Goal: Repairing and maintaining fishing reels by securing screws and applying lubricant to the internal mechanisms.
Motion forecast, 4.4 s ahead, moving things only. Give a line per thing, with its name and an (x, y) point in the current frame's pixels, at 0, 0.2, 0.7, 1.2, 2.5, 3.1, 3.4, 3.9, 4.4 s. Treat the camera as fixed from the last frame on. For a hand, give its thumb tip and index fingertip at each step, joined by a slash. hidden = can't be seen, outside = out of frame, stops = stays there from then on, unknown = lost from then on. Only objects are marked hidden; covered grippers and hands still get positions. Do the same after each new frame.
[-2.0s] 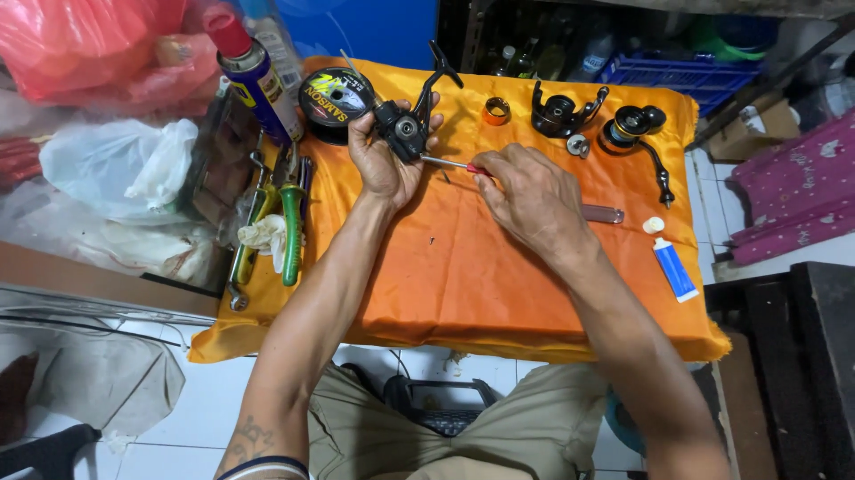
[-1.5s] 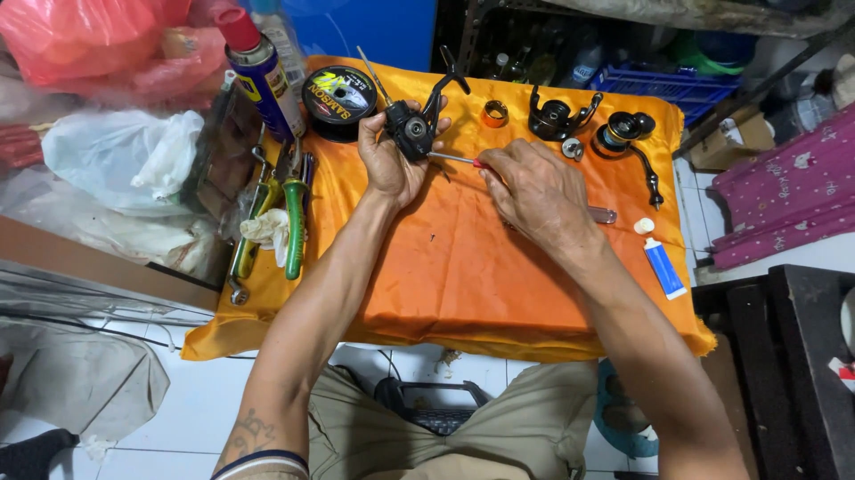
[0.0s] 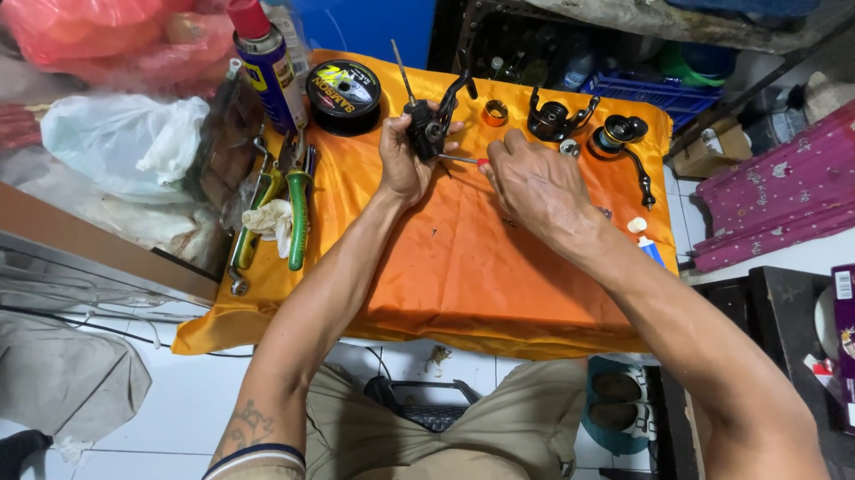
screwdriver shaft with red collar: (480, 161) (483, 164) (480, 162) (482, 163) (486, 170) (487, 172) (479, 170) (483, 173) (450, 225)
left hand: (406, 118)/(435, 106) (408, 118)/(436, 107) (408, 117)/(435, 104) (438, 125)/(437, 108) (448, 131)/(442, 112) (446, 131)/(442, 113) (449, 132)/(445, 115) (450, 131)/(443, 113) (407, 109)/(418, 99)
right hand: (490, 167)/(506, 169) (492, 174)/(502, 161) (492, 172)/(501, 167) (499, 178)/(509, 170) (497, 180)/(509, 187) (492, 178)/(506, 182) (507, 189)/(500, 179) (492, 185)/(497, 184) (440, 230)/(438, 221)

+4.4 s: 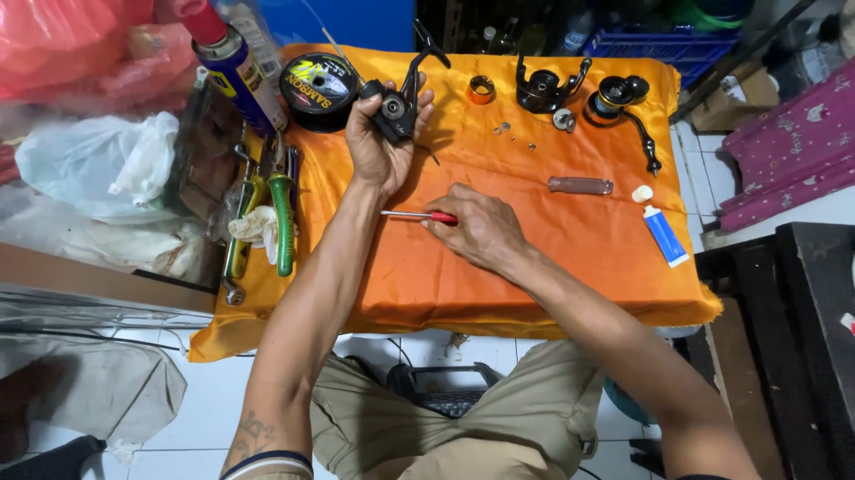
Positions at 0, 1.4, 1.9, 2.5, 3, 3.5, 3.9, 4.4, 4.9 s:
black fishing reel body: (393, 113) (402, 117) (406, 116) (407, 117) (409, 117) (413, 119) stops
screwdriver shaft with red collar: (438, 216) (441, 211) (475, 156) (536, 155) (517, 212) (524, 204) (531, 203) (530, 206) (539, 170)
small dark screw: hidden hidden (444, 154) hidden hidden (489, 217) stops
left hand: (380, 100)/(391, 88) (369, 99)/(408, 90) (373, 101)/(413, 89) (376, 100)/(413, 94) (374, 99)/(415, 94) (378, 99)/(419, 96) stops
right hand: (428, 223)/(426, 213) (420, 221)/(415, 216) (447, 169)/(441, 148) (506, 161)/(502, 161) (497, 226)/(499, 208) (506, 207)/(506, 202) (512, 207)/(504, 206) (511, 210)/(513, 204) (513, 170)/(509, 169)

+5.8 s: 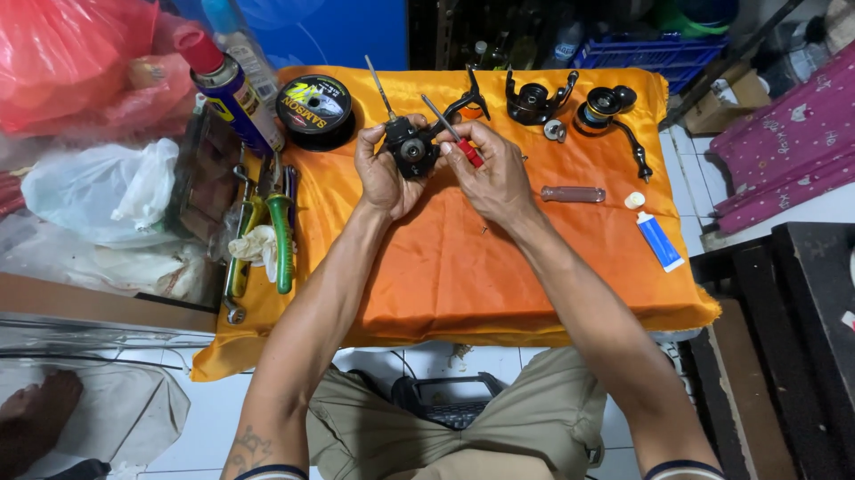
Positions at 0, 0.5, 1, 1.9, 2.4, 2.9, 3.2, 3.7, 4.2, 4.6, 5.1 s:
screwdriver shaft with red collar: (468, 151) (462, 155) (455, 156) (439, 147) (438, 144) (431, 156) (434, 160) (447, 171) (445, 172) (478, 156) (470, 145)
right hand: (446, 145)/(440, 134) (441, 153)/(444, 126) (451, 160)/(444, 126) (439, 152)/(426, 109) (440, 146)/(428, 100) (428, 149)/(422, 103) (427, 144)/(422, 114) (429, 151)/(439, 133) (420, 156)/(430, 134) (471, 171)/(473, 149) (484, 153)/(481, 145)

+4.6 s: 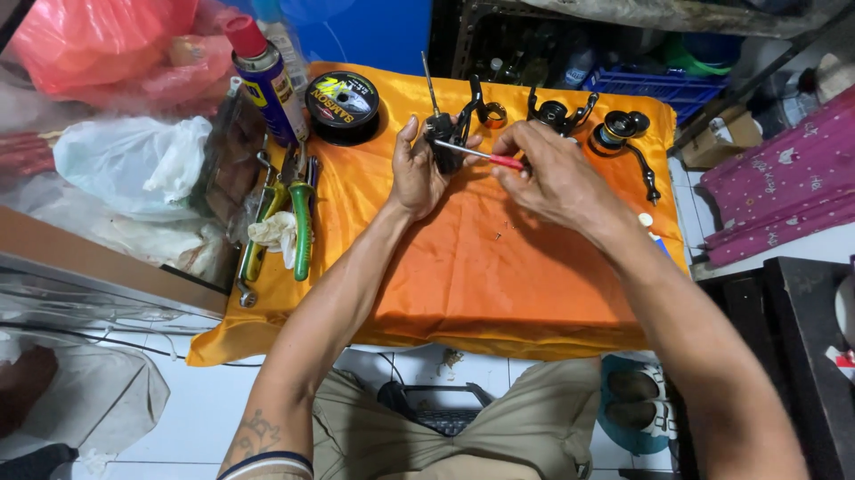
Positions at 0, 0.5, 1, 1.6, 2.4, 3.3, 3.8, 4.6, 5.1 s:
screwdriver shaft with red collar: (505, 161) (498, 151) (497, 149) (505, 155) (506, 154) (504, 155) (551, 140) (557, 176) (496, 157)
left hand: (411, 120)/(454, 119) (410, 121)/(454, 122) (409, 121)/(453, 120) (398, 122)/(456, 121) (396, 122)/(456, 120) (398, 122)/(456, 122) (466, 138)/(450, 121) (479, 147)/(454, 127) (467, 138)/(444, 120)
right hand: (496, 176)/(501, 155) (511, 159)/(509, 152) (511, 159)/(508, 151) (514, 156)/(514, 150) (512, 162)/(520, 156) (511, 161)/(533, 163) (557, 151)/(557, 143) (548, 197)/(554, 179) (487, 172)/(494, 156)

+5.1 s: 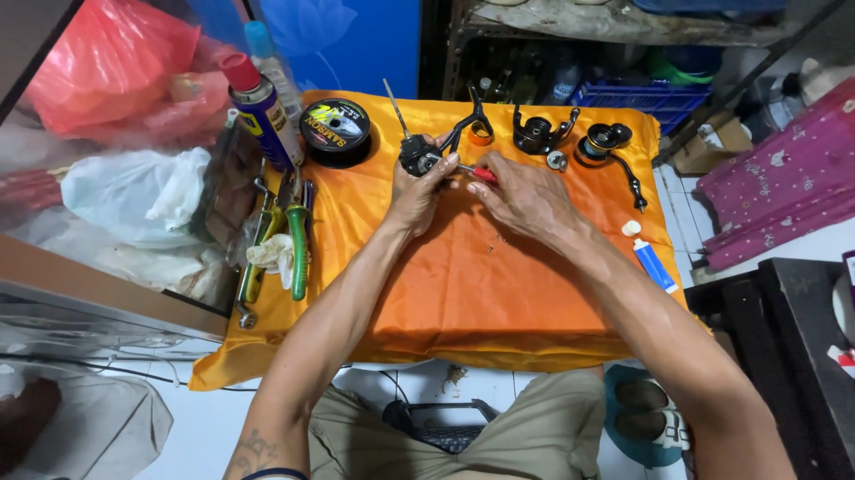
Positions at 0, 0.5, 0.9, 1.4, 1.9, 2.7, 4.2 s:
black fishing reel body: (421, 156) (388, 146) (389, 146) (402, 150) (411, 155) (402, 153) (398, 151)
screwdriver shaft with red collar: (484, 173) (451, 165) (448, 164) (465, 174) (461, 177) (450, 167) (449, 166)
translucent screwdriver handle: hidden (523, 204) (527, 204) (502, 196) (494, 198) (488, 192) (486, 190)
crumpled white rag: (272, 256) (272, 256) (272, 256) (272, 256) (272, 256) (272, 256) (583, 171)
left hand: (456, 157)/(433, 141) (418, 134)/(396, 125) (415, 134)/(394, 124) (433, 143)/(413, 131) (444, 151)/(436, 139) (433, 148)/(421, 141) (427, 143)/(413, 141)
right hand: (475, 188)/(482, 173) (507, 209)/(510, 190) (510, 209)/(511, 191) (481, 196)/(487, 183) (473, 191)/(478, 182) (320, 268)/(325, 219) (608, 157)/(613, 149)

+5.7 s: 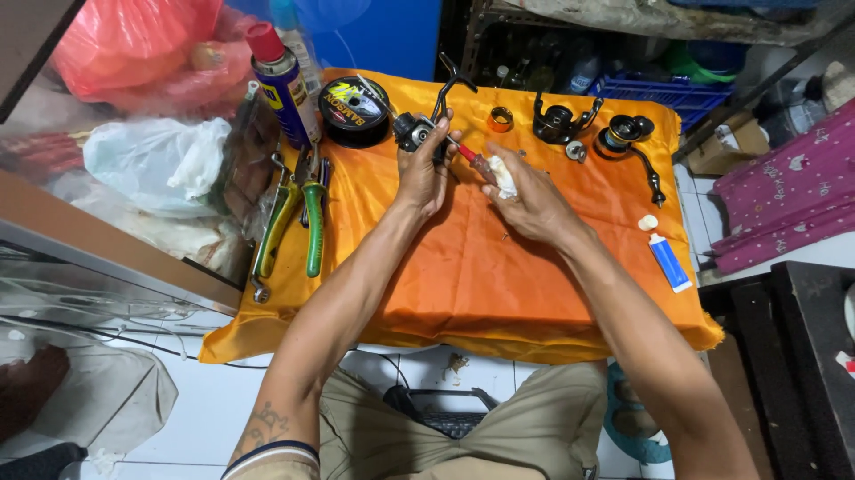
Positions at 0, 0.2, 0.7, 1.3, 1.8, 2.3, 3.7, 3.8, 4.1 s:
translucent screwdriver handle: (486, 171) (484, 167) (476, 160) (478, 161) (489, 159) (470, 154) hidden hidden (503, 166)
crumpled white rag: (502, 177) (495, 175) (492, 174) (487, 173) (504, 173) (487, 167) (514, 157) (516, 158) (531, 153)
left hand: (447, 123)/(433, 120) (450, 123)/(438, 119) (439, 118)/(422, 112) (442, 123)/(427, 116) (438, 119)/(420, 114) (439, 119)/(434, 114) (456, 129)/(443, 120) (463, 131)/(449, 121) (464, 136)/(452, 127)
right hand: (485, 190)/(486, 145) (481, 178)/(480, 156) (478, 185)/(465, 133) (483, 135)/(477, 155) (502, 182)/(492, 143) (470, 179)/(472, 153) (500, 149)/(498, 149) (499, 149)/(497, 152) (518, 138)/(515, 145)

